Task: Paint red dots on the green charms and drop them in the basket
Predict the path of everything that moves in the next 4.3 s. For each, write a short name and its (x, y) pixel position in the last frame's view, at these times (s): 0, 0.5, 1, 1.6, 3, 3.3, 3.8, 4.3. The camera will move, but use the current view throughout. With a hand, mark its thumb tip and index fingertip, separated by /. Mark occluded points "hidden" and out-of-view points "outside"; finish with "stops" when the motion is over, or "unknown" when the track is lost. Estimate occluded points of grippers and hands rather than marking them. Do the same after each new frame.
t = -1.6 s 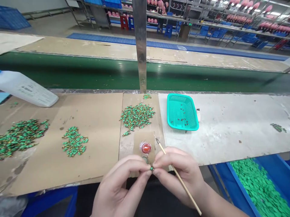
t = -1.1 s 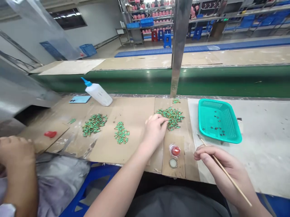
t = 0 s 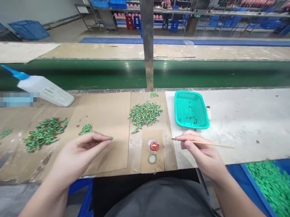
wooden paintbrush: (203, 143) (178, 135) (178, 136) (178, 136) (195, 158) stops
small green charm: (111, 138) (139, 154) (141, 157) (139, 157) (151, 171) stops
left hand: (114, 139)/(107, 143) (142, 156)/(139, 159) (141, 156)/(139, 163) (140, 155)/(138, 162) (153, 169)/(150, 174) (152, 169)/(152, 168) (153, 171)/(150, 176) (151, 171)/(150, 176)
right hand: (184, 140)/(176, 140) (169, 137)/(168, 141) (167, 138)/(167, 142) (165, 141)/(166, 142) (167, 169)/(166, 168) stops

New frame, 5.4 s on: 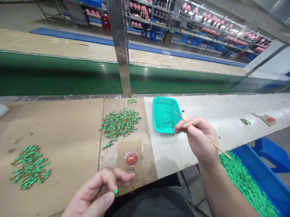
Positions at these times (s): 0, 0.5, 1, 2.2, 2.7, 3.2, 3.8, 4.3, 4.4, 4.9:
wooden paintbrush: (203, 136) (165, 122) (180, 125) (170, 191) (166, 189) (171, 193) (169, 194) (167, 193) (166, 192) (163, 187)
small green charm: hidden hidden (119, 190) (137, 196) (134, 195) (137, 201) (137, 198) (137, 194) (137, 193) (135, 187)
right hand: (187, 122)/(179, 128) (159, 126)/(157, 126) (163, 128)/(163, 130) (141, 194)/(139, 204) (137, 197)/(134, 203) (138, 204)/(138, 206) (140, 202)/(137, 208) (138, 200)/(137, 204) (139, 197)/(138, 202) (140, 185)/(139, 192)

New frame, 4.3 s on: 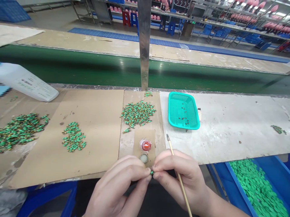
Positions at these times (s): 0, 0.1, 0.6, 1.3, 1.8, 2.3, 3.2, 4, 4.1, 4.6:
wooden paintbrush: (179, 177) (179, 176) (175, 172) (193, 156) (195, 153) (175, 135) (170, 136) (180, 157) (179, 157) (184, 160)
small green charm: (152, 172) (152, 171) (150, 166) hidden hidden hidden hidden hidden hidden hidden
small green charm: hidden hidden hidden hidden hidden (99, 137) (132, 159) (139, 171) stops
left hand: (146, 175)/(152, 181) (145, 174)/(152, 181) (146, 166)/(151, 173) (117, 122)/(115, 126) (80, 138)/(83, 140) (98, 137)/(98, 138) (132, 159)/(132, 161) (139, 169)/(141, 175) (139, 168)/(141, 175) (141, 169)/(141, 177)
right hand: (152, 177)/(153, 179) (153, 175)/(153, 178) (154, 166)/(153, 171) (184, 143)/(170, 146) (177, 144)/(171, 143) (162, 135)/(163, 140) (157, 138)/(161, 141) (160, 165)/(160, 165) (159, 165)/(159, 165) (156, 170)/(156, 168)

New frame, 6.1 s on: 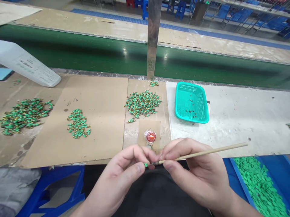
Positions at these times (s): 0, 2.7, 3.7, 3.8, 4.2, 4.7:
wooden paintbrush: (199, 154) (200, 111) (197, 165) (197, 165) (193, 169) (193, 171)
small green charm: (146, 165) hidden (168, 160) (168, 160) (165, 159) (160, 161)
right hand: (163, 163)/(165, 165) (187, 111)/(185, 112) (173, 159)/(177, 164) (173, 160)/(176, 165) (169, 160)/(172, 167) (165, 161)/(165, 165)

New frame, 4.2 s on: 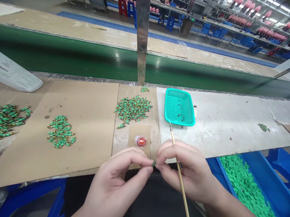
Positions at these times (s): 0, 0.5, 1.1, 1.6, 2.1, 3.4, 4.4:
wooden paintbrush: (179, 170) (178, 172) (174, 171) (175, 171) (175, 171) (174, 167) (174, 175)
small green charm: (154, 163) (149, 166) (148, 166) (148, 166) (148, 166) (149, 163) (144, 159)
left hand: (152, 164)/(154, 171) (149, 166)/(144, 170) (147, 166)/(146, 171) (149, 166)/(145, 172) (148, 166)/(147, 172) (145, 163)/(147, 169) (140, 161)/(141, 165)
right hand: (157, 164)/(159, 170) (153, 165)/(152, 169) (151, 167)/(152, 171) (150, 166)/(152, 171) (149, 166)/(152, 171) (151, 162)/(152, 165) (160, 167)/(146, 172)

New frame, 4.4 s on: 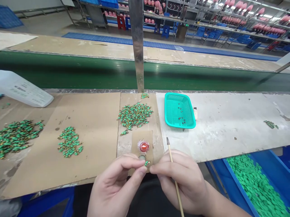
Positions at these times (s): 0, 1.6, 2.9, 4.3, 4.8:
wooden paintbrush: (175, 178) (177, 178) (207, 180) hidden hidden
small green charm: (147, 163) (149, 166) (153, 186) hidden hidden
left hand: (143, 166)/(144, 169) (141, 171)/(150, 172) (148, 186)/(148, 189) (87, 129)/(83, 131) (78, 155)/(81, 158)
right hand: (162, 171)/(148, 176) (161, 175)/(150, 183) (186, 166)/(180, 171) unknown

